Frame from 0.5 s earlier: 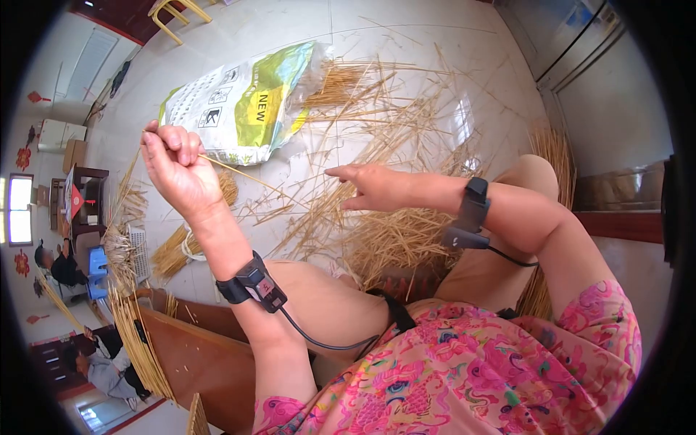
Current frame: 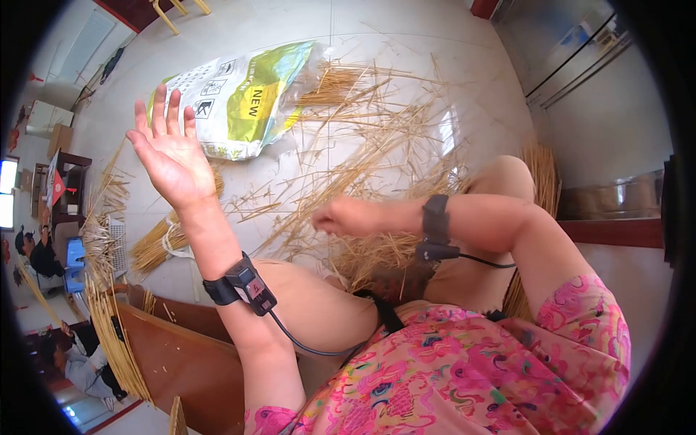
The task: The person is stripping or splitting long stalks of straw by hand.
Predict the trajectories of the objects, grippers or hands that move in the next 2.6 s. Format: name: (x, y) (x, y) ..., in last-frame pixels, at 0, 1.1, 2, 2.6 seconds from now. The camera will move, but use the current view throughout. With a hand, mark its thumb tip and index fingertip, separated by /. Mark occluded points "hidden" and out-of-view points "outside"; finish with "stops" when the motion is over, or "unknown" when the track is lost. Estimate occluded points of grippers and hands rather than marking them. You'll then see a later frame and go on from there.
left hand: (136, 126)/(147, 100) (235, 132)/(230, 133) (321, 221)/(320, 217) (301, 208)/(298, 208)
right hand: (321, 227)/(319, 227) (534, 319)/(534, 318) (444, 173)/(438, 162) (404, 142)/(405, 136)

